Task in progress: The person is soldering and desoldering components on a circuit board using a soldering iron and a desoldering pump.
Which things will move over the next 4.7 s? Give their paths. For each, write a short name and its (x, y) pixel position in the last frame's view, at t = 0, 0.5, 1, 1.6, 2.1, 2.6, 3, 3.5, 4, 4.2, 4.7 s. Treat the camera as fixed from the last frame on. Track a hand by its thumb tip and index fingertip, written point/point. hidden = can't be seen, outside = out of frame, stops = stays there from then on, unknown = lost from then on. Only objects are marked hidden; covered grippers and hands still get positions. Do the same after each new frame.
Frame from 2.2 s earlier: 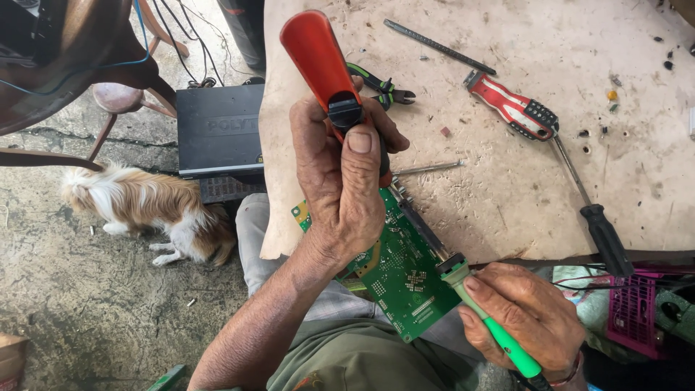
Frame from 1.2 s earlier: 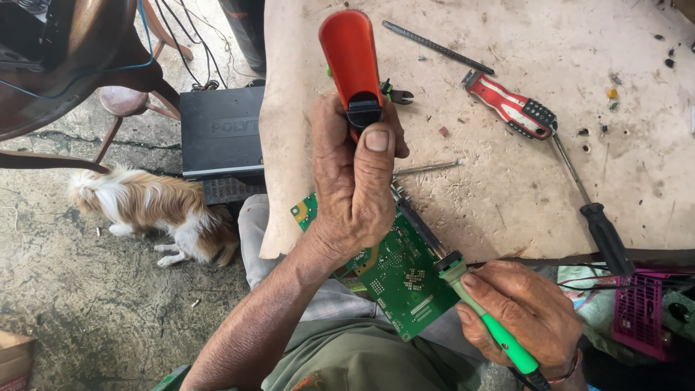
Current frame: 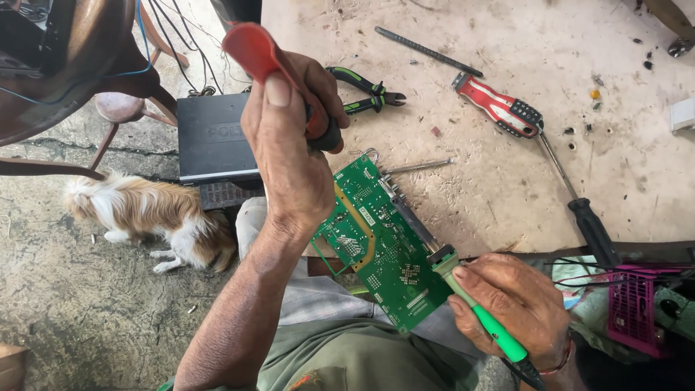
red and black desoldering pump: (295, 96) (305, 68) (340, 80) (343, 76) (359, 83) (363, 85) (376, 90) (390, 93) (295, 102) (243, 110) (263, 98)
green soldering iron: (454, 274) (456, 276) (456, 277) (456, 275) (457, 278) (457, 277) (458, 277) (458, 278) (484, 282) stops
left hand: (279, 84)/(328, 94) (311, 91)/(332, 84) (355, 111)/(342, 69) (348, 110)/(356, 80) (364, 123)/(378, 84) (369, 123)/(380, 94) (380, 128)/(395, 94) (392, 136)/(403, 111) (233, 138)/(321, 87) (120, 179)/(273, 157) (209, 83)/(292, 113)
right hand: (453, 301)/(460, 270) (457, 300)/(461, 273) (457, 300)/(461, 274) (457, 300)/(460, 271) (459, 303)/(462, 276) (459, 303)/(463, 274) (460, 302)/(462, 272) (460, 302)/(462, 271) (482, 305)/(496, 276) stops

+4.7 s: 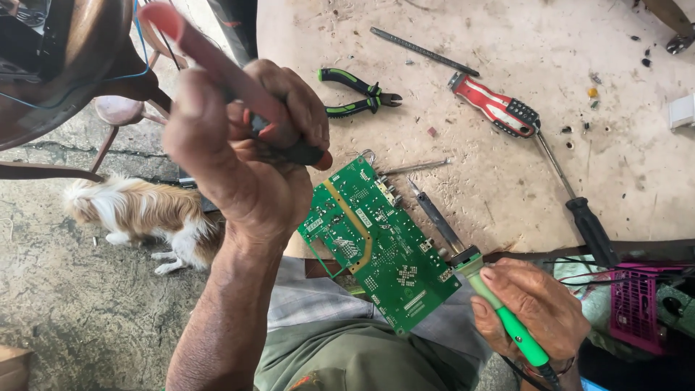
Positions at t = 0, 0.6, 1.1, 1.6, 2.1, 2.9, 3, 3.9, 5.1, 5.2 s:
red and black desoldering pump: (252, 98) (277, 105) (304, 109) (306, 112) (317, 105) (330, 93) (336, 91) (339, 86) (337, 96) (337, 96)
green soldering iron: (477, 276) (460, 279) (458, 277) (470, 267) (470, 264) stops
left hand: (196, 84)/(282, 113) (283, 125)/(289, 87) (307, 132)/(336, 105) (309, 133)/(339, 111) (320, 127)/(348, 95) (335, 122)/(350, 83) (340, 121)/(356, 87) (354, 128)/(362, 85) (353, 134)/(362, 106) (353, 134)/(365, 110)
right hand: (476, 299)/(487, 272) (464, 302)/(472, 276) (461, 300)/(469, 274) (480, 289)/(483, 257) (479, 282)/(483, 254) (486, 279)/(484, 249) (486, 277)/(485, 247) (488, 281)/(487, 251) (483, 283)/(484, 253) (482, 283)/(484, 253)

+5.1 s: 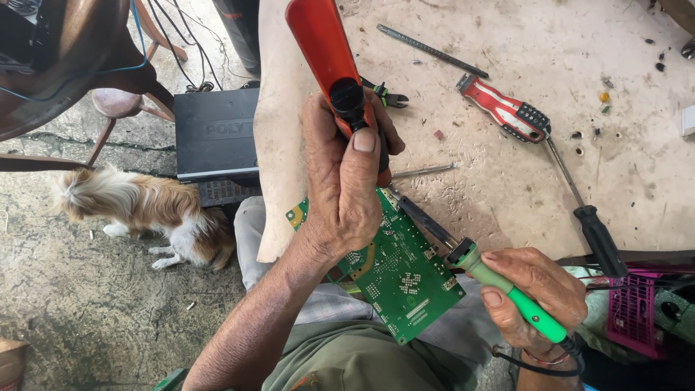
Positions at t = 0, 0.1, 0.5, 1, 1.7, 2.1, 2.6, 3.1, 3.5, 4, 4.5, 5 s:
red and black desoldering pump: (345, 93) (346, 94) (376, 103) (306, 125) (264, 213) (315, 184) (272, 164) (293, 153) (307, 150) (313, 144) (316, 138) (320, 139)
green soldering iron: (477, 265) (477, 265) (475, 267) (531, 301) (503, 230) (502, 232) (481, 292) (473, 289) stops
left hand: (363, 135)/(371, 105) (363, 135)/(374, 109) (386, 148)/(393, 140) (253, 187)/(339, 112) (136, 256)/(333, 236) (314, 201)/(294, 143) (271, 179)/(284, 147) (298, 175)/(326, 147) (315, 176)/(341, 145) (322, 174)/(340, 141) (325, 170)/(344, 133) (331, 171)/(349, 132)
right hand: (488, 288)/(490, 257) (487, 288)/(490, 257) (486, 290)/(487, 260) (544, 328)/(552, 298) (508, 246)/(515, 220) (508, 248)/(513, 222) (487, 316)/(496, 291) (476, 312)/(484, 287) (480, 309)/(488, 280) stops

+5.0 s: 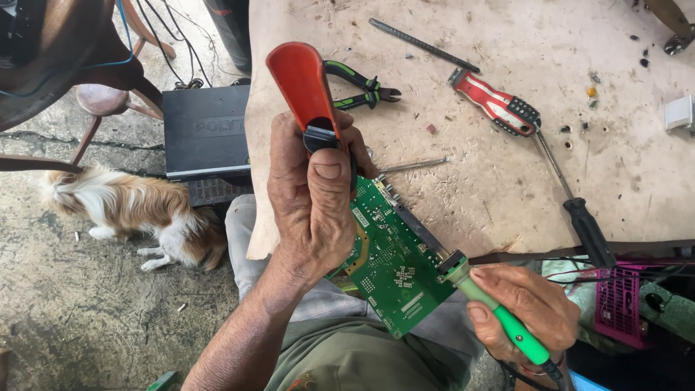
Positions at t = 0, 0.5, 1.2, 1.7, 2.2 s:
red and black desoldering pump: (317, 127) (321, 129) (320, 129) (301, 108) (327, 109)
left hand: (328, 158)/(345, 121) (328, 159)/(345, 123) (326, 162)/(344, 120) (335, 147)/(327, 101) (329, 141)/(355, 98)

